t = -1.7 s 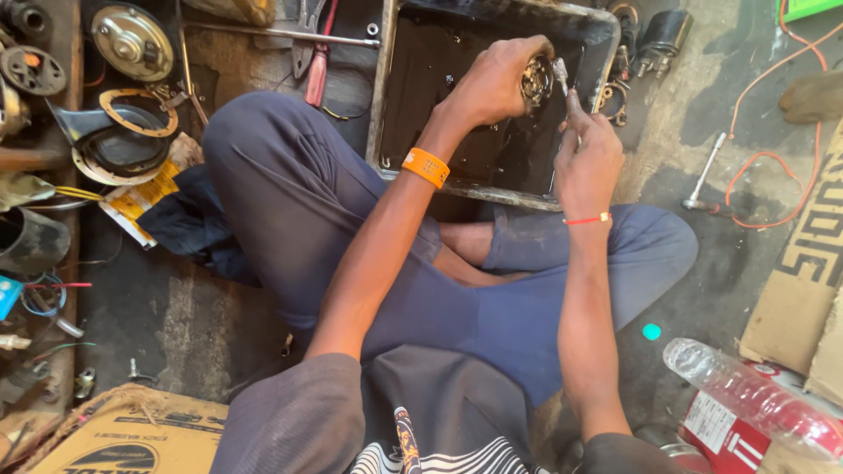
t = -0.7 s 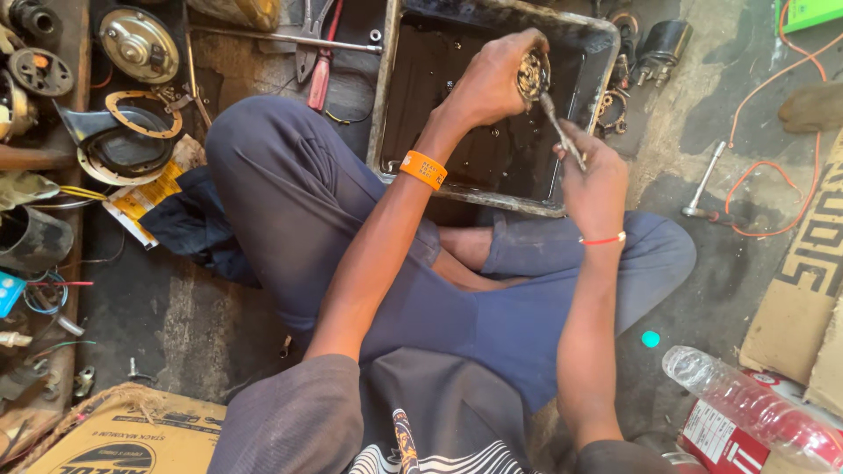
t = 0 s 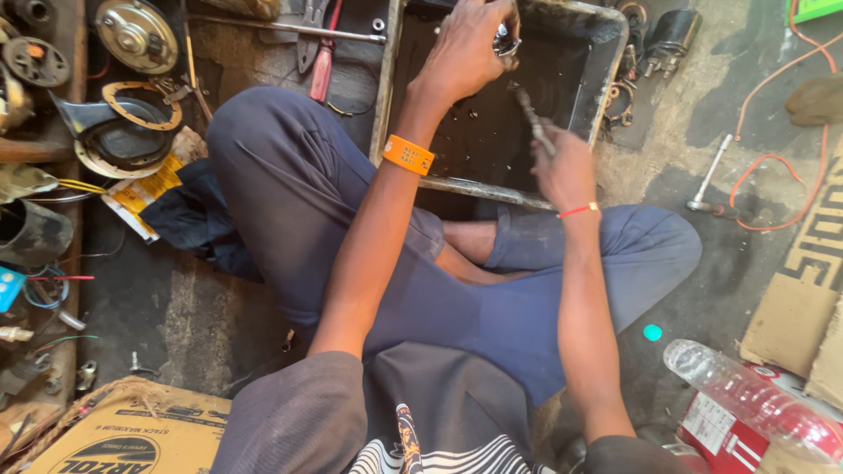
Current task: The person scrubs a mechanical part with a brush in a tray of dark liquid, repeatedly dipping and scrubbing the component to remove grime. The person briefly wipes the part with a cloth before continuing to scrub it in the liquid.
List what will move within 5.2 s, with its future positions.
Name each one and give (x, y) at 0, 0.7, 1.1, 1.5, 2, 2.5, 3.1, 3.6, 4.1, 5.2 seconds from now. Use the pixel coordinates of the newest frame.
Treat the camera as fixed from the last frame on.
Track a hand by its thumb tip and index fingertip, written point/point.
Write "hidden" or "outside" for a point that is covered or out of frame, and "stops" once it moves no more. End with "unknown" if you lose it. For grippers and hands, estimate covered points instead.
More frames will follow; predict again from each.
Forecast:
round metal motor part: (504, 37) (522, 64) (533, 79) (533, 83) (537, 88) (529, 83) (527, 84) (531, 86) (528, 90) (489, 72)
grimy toothbrush: (535, 121) (560, 103) (553, 105) (549, 101) (551, 111) (546, 112) (541, 122) (543, 111) (541, 110) (528, 133)
left hand: (510, 62)/(507, 21) (523, 76)/(534, 38) (527, 77)/(543, 47) (519, 91)/(545, 46) (524, 95)/(550, 52) (530, 98)/(551, 38) (529, 100)/(547, 41) (530, 101)/(552, 50) (521, 94)/(550, 56) (472, 88)/(509, 50)
right hand: (539, 144)/(537, 121) (569, 130)/(567, 94) (563, 127)/(558, 98) (555, 138)/(551, 112) (560, 135)/(552, 112) (557, 132)/(555, 103) (552, 132)/(551, 105) (554, 127)/(551, 105) (545, 138)/(547, 116) (530, 155)/(532, 144)

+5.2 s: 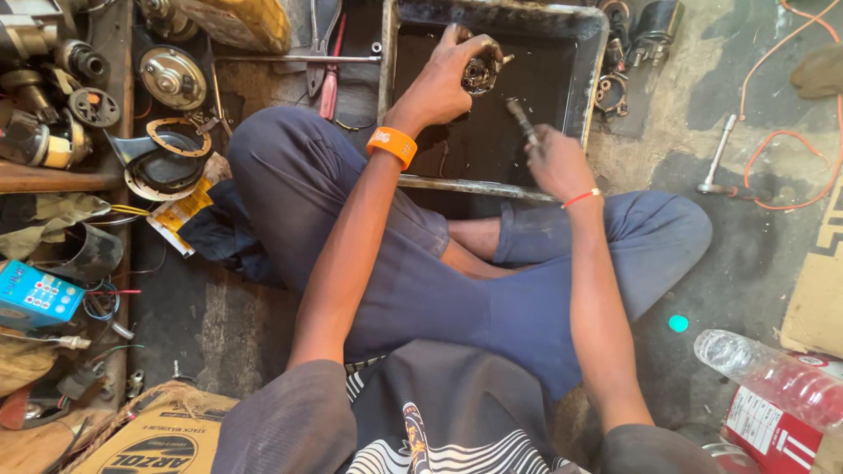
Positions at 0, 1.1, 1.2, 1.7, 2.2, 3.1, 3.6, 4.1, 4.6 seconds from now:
round metal motor part: (479, 71) (489, 63) (492, 61) (508, 73) (514, 85) (523, 93) (523, 102) stops
grimy toothbrush: (526, 126) (540, 117) (544, 101) (532, 106) (540, 112) (534, 114) (538, 111) (541, 116) (544, 106)
left hand: (466, 88)/(495, 48) (500, 85)/(491, 38) (505, 88)/(496, 39) (513, 95)/(513, 47) (523, 98)/(515, 63) (532, 110)/(521, 48) (521, 108)/(518, 53) (521, 108)/(535, 59) (509, 111)/(532, 74)
right hand: (529, 147)/(531, 137) (547, 134)/(539, 108) (557, 129)/(547, 99) (550, 135)/(536, 109) (548, 134)/(546, 102) (537, 129)/(535, 105) (539, 130)/(535, 113) (542, 126)/(541, 109) (545, 133)/(539, 124)

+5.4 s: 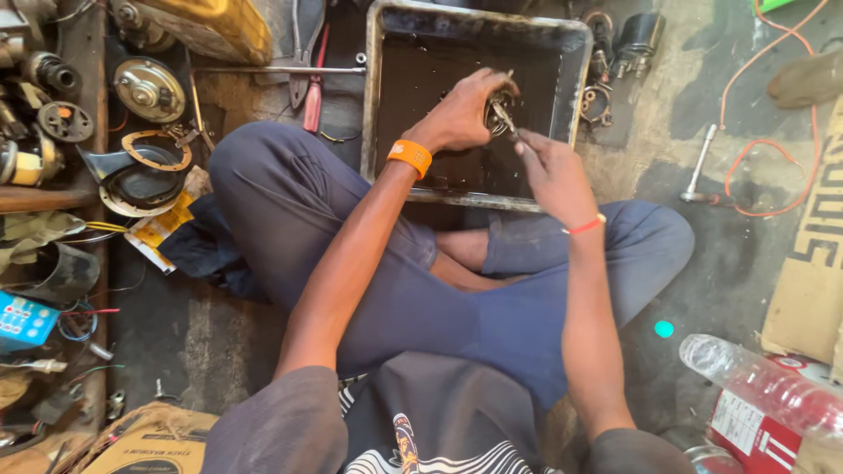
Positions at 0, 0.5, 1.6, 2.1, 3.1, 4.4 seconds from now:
round metal motor part: (499, 111) (479, 73) (478, 55) (480, 64) (498, 74) (503, 98)
grimy toothbrush: (512, 129) (525, 138) (502, 122) (526, 117) (509, 121) (528, 126)
left hand: (493, 118)/(511, 90) (487, 97)/(485, 46) (490, 91)/(480, 28) (491, 94)/(486, 34) (490, 92)/(508, 48) (481, 106)/(515, 68)
right hand: (529, 146)/(526, 133) (523, 159)/(529, 150) (509, 149)/(507, 131) (533, 144)/(527, 117) (528, 153)/(517, 126) (543, 151)/(530, 133)

